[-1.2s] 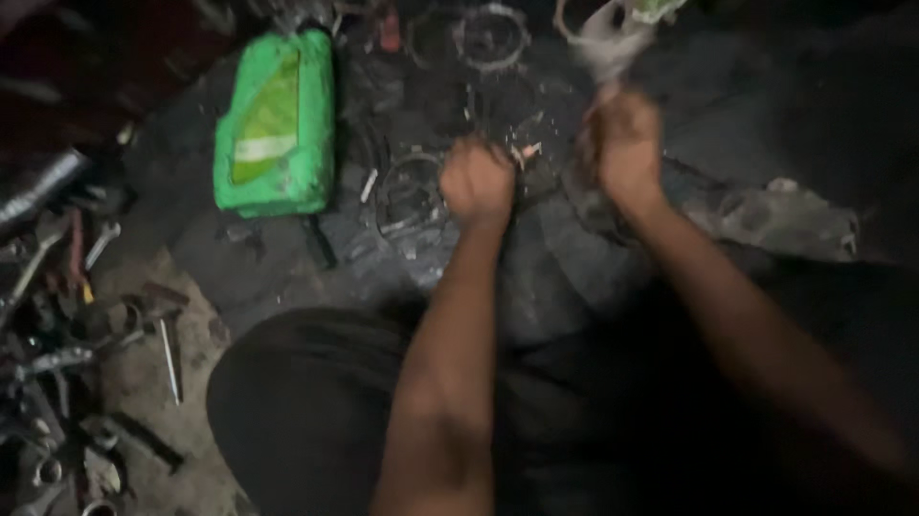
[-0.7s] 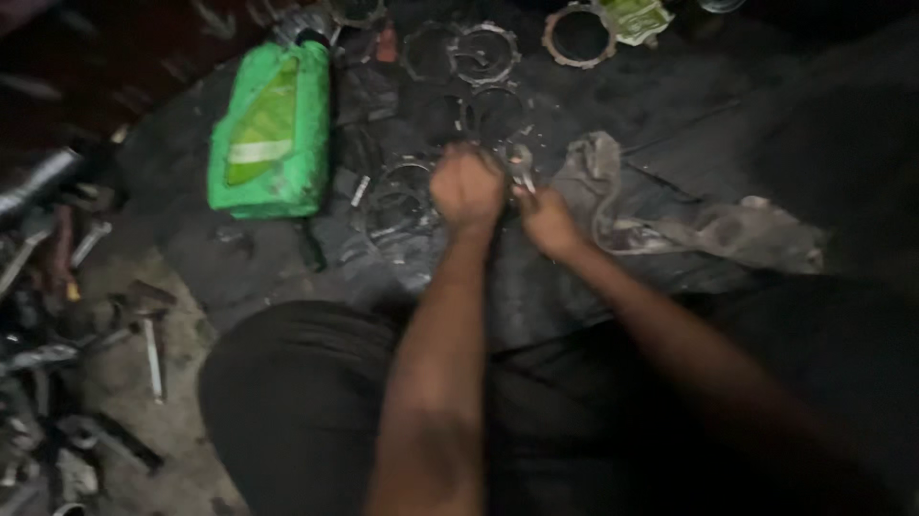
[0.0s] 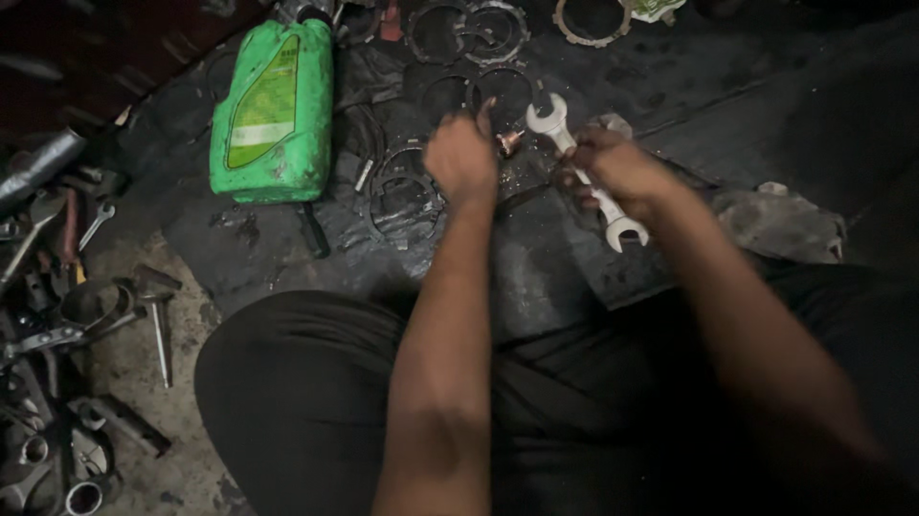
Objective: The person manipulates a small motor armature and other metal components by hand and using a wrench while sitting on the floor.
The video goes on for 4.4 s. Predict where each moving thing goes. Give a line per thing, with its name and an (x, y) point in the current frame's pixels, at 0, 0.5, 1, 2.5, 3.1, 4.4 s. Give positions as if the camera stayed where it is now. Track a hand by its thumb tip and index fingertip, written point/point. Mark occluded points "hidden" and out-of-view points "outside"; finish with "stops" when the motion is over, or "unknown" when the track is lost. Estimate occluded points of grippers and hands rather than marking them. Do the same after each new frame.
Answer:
silver double open-end wrench: (586, 173) (573, 154) (547, 159) (573, 144) (577, 168) (567, 177)
left hand: (485, 105)/(468, 126) (482, 98)/(468, 129) (477, 123)/(472, 140) (491, 137)/(477, 141) (498, 134)/(488, 132) (498, 151)/(467, 117)
right hand: (569, 153)/(564, 153) (565, 133)/(560, 133) (524, 151)/(518, 150) (570, 149)/(573, 126) (566, 162)/(573, 166) (562, 175)/(568, 184)

